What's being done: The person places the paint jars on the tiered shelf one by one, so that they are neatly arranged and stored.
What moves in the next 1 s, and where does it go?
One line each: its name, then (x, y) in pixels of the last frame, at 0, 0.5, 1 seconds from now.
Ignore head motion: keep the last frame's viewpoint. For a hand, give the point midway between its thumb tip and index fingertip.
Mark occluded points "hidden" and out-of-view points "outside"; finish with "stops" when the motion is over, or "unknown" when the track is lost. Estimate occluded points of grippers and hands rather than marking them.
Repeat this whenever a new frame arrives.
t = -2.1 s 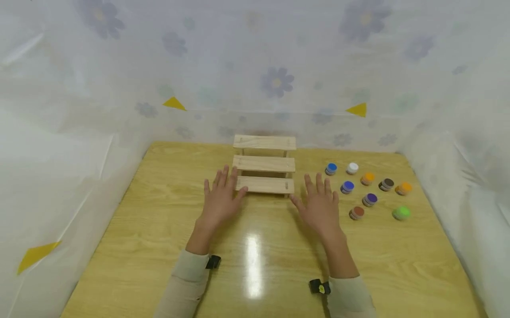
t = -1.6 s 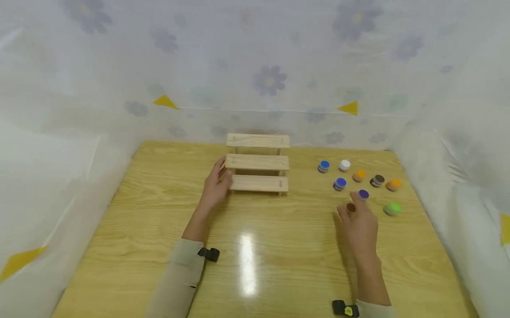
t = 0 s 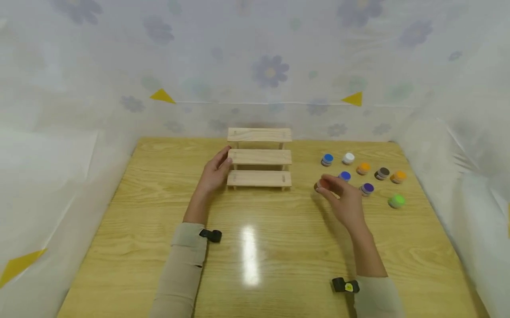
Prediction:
red-brown paint jar: (320, 186) (286, 154) (256, 136)
right hand: (323, 182) (285, 153) (256, 135)

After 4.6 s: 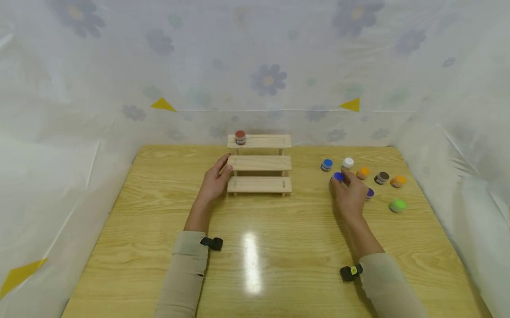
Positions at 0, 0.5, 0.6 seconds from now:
dark blue paint jar: (338, 178) (316, 157) (308, 154)
right hand: (340, 173) (317, 153) (312, 150)

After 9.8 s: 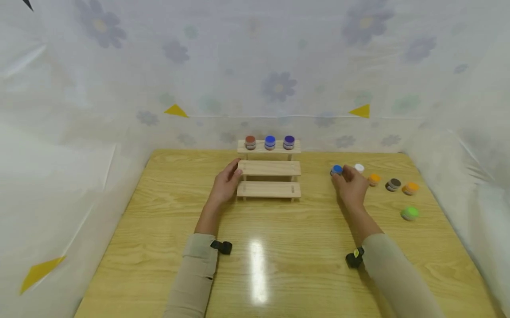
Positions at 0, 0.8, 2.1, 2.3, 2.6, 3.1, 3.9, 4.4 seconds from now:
light blue paint jar: (336, 170) (335, 171) (280, 158) (266, 160) (255, 161) (252, 164) stops
right hand: (342, 169) (338, 168) (281, 156) (267, 157) (256, 159) (252, 162) (267, 167) (293, 174)

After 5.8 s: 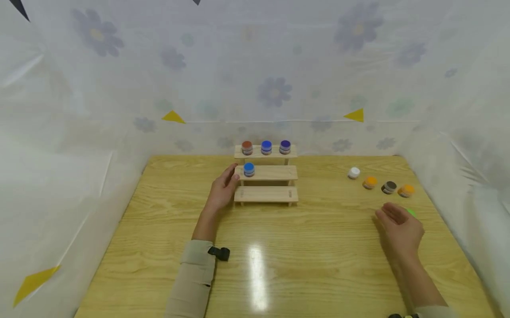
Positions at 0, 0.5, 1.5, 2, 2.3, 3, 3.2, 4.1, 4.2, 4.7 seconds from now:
green paint jar: (410, 213) (410, 213) (412, 214) (386, 199) (363, 190) (314, 176) (299, 174) (269, 170) stops
right hand: (383, 208) (405, 219) (416, 213) (391, 198) (368, 190) (317, 176) (302, 174) (270, 169) stops

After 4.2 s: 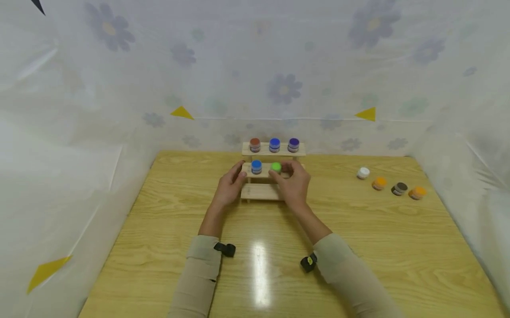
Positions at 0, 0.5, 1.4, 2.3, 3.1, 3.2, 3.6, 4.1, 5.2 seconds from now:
orange paint jar: (418, 193) (418, 193) (418, 193) (418, 193) (418, 193) (418, 193) (420, 192) (419, 196) (371, 190)
right hand: (277, 167) (276, 167) (324, 178) (396, 191) (427, 194) (425, 193) (422, 190) (421, 193) (373, 188)

